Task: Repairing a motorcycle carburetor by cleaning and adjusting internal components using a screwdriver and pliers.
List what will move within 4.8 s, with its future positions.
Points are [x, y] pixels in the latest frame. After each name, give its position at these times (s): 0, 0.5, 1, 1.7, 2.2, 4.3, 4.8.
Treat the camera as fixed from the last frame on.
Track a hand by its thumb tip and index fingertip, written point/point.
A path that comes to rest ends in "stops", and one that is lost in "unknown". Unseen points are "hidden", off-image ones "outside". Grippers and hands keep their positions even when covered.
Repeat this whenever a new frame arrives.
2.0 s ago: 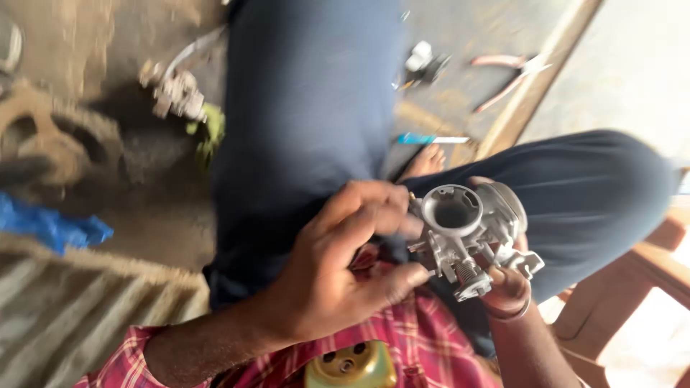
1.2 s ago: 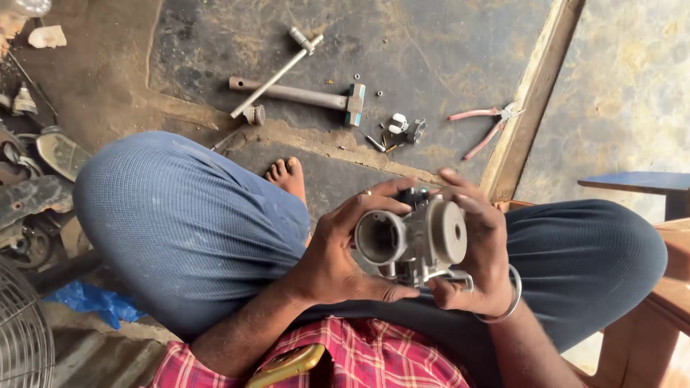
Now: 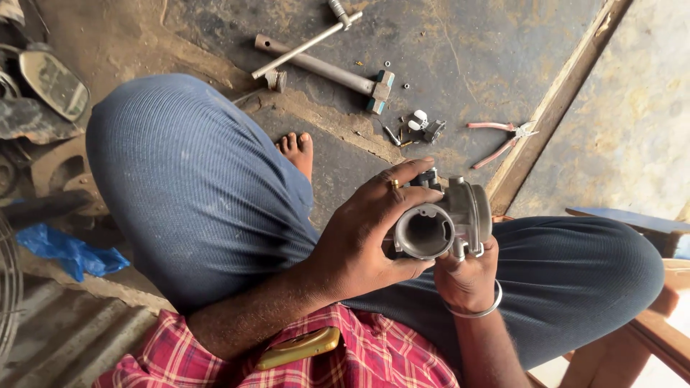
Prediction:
silver metal carburetor: [444, 221] [433, 228] [418, 214] [419, 205] [419, 207] [423, 222] [394, 216]
left hand: [431, 259]/[433, 192] [426, 280]/[425, 200] [392, 201]/[401, 182] [396, 207]/[397, 187] [403, 219]/[398, 179] [363, 211]/[453, 218] [310, 181]/[432, 221]
right hand: [446, 257]/[450, 217] [450, 273]/[448, 245] [436, 270]/[495, 237] [407, 255]/[458, 249] [426, 264]/[454, 242] [592, 245]/[574, 241] unknown

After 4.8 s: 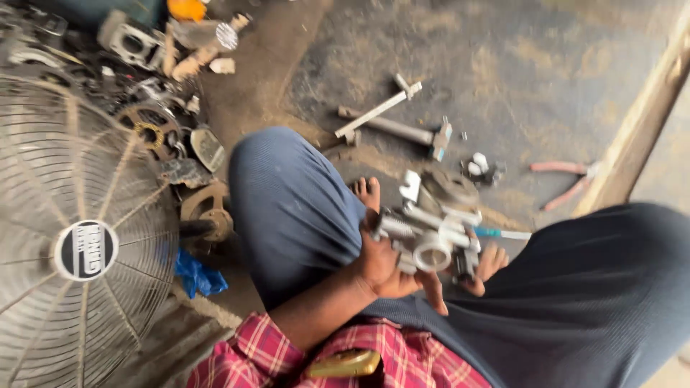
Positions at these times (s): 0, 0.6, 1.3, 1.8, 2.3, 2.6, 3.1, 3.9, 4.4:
silver metal carburetor: [434, 224] [453, 204] [484, 200] [468, 189] [467, 175] [438, 170] [435, 162] [444, 175] [441, 182]
teal-handled screwdriver: [500, 234] [500, 234] hidden hidden hidden [593, 152] [460, 220] [461, 216] [466, 214]
left hand: [366, 194]/[470, 230] [381, 193]/[455, 167] [440, 159]/[478, 166] [409, 139]/[472, 146] [406, 130]/[475, 137] [390, 133]/[457, 131] [392, 135]/[426, 122] [410, 156]/[433, 129] [403, 143]/[443, 147]

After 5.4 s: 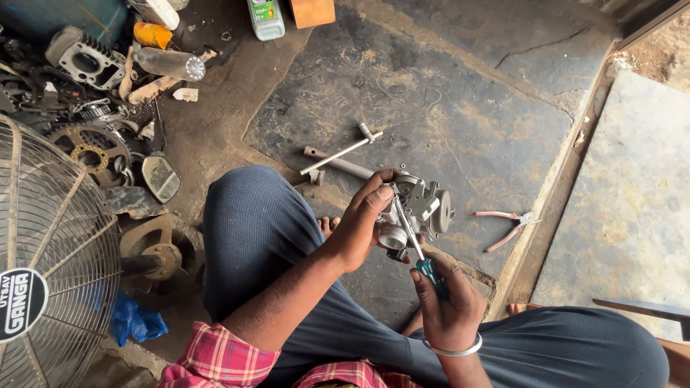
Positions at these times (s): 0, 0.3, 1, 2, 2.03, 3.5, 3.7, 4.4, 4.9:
silver metal carburetor: [411, 214] [388, 225] [285, 219] [290, 215] [289, 215] [311, 222] [309, 218] [306, 223] [309, 209]
teal-handled screwdriver: [419, 257] [400, 269] [331, 244] [338, 225] [338, 225] [338, 246] [331, 261] [399, 214] [416, 221]
left hand: [385, 187]/[403, 174] [354, 208]/[374, 192] [246, 214]/[250, 184] [256, 220]/[254, 194] [256, 220]/[254, 193] [313, 251]/[298, 210] [308, 246]/[297, 207] [300, 243]/[287, 204] [291, 221]/[286, 186]
right hand: [415, 272]/[428, 254] [399, 284]/[411, 259] [337, 261]/[339, 236] [352, 237]/[346, 214] [352, 237]/[347, 215] [334, 255]/[321, 226] [333, 260]/[313, 231] [394, 242]/[398, 201] [450, 252]/[436, 215]

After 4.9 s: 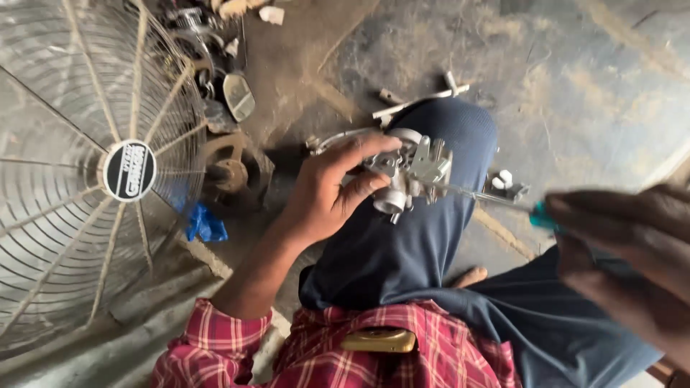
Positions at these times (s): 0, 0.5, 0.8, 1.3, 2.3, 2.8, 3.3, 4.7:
silver metal carburetor: [408, 172] [401, 181] [402, 181] [408, 190] [413, 184] [424, 190] [435, 195] [446, 211]
teal-handled screwdriver: [526, 210] [497, 174] [497, 174] [495, 164] [480, 209] [483, 217] [480, 224] [498, 246]
left hand: [385, 180]/[388, 142] [379, 194]/[400, 157] [378, 198]/[399, 161] [375, 213]/[404, 178] [385, 197]/[408, 160] [403, 218]/[421, 174] [400, 222]/[426, 183] [405, 240]/[437, 203]
right hand: [560, 253]/[557, 209] [538, 222]/[518, 178] [544, 225]/[521, 181] [554, 193]/[514, 174] [528, 247]/[498, 210] [530, 240]/[502, 214] [525, 247]/[493, 222] [544, 282]/[511, 247]

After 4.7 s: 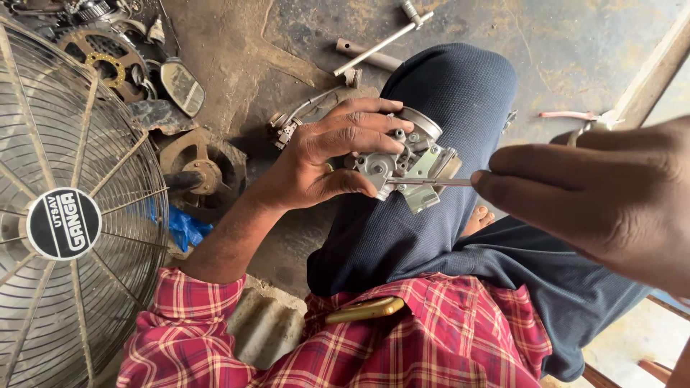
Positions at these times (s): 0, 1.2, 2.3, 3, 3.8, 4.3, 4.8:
silver metal carburetor: [408, 160] [371, 165] [499, 303] [494, 307] stops
teal-handled screwdriver: [470, 182] [494, 173] [537, 284] [554, 305] [531, 288] [534, 293] [538, 297]
left hand: [371, 203]/[395, 153] [359, 176]/[343, 135] [511, 307]/[526, 260] [505, 303]/[513, 263] [506, 301]/[508, 258] [507, 301]/[512, 266] [510, 308]/[510, 279]
right hand: [525, 209]/[484, 180] [512, 204]/[495, 170] [533, 314]/[534, 281] [554, 324]/[554, 297] [535, 305]/[541, 281] [532, 314]/[532, 279] [534, 312]/[538, 282]

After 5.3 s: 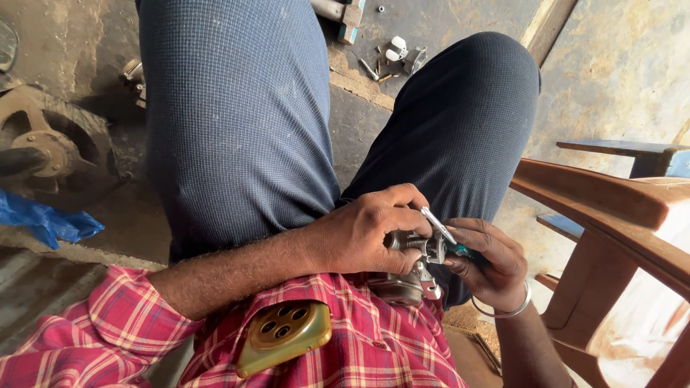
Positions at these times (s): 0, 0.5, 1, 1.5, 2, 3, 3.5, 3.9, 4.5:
silver metal carburetor: [405, 264] [403, 269] [403, 272] [403, 273] [403, 278] [401, 275] [399, 272] [414, 265] [408, 267]
teal-handled screwdriver: [452, 241] [457, 253] [444, 250] [444, 240] [442, 256] [439, 240] [425, 243] [429, 253] [437, 262]
left hand: [419, 260]/[426, 234] [420, 258]/[423, 237] [422, 269]/[426, 241] [418, 263]/[425, 238] [418, 271]/[420, 247] [410, 259]/[417, 238] [407, 264]/[415, 242] [408, 263]/[415, 253] [415, 264]/[418, 249]
right hand: [440, 261]/[447, 232] [446, 264]/[461, 239] [438, 263]/[451, 236] [431, 262]/[434, 232] [432, 270]/[431, 244] [427, 265]/[430, 232] [415, 270]/[427, 234] [412, 280]/[432, 240] [431, 279]/[440, 240]

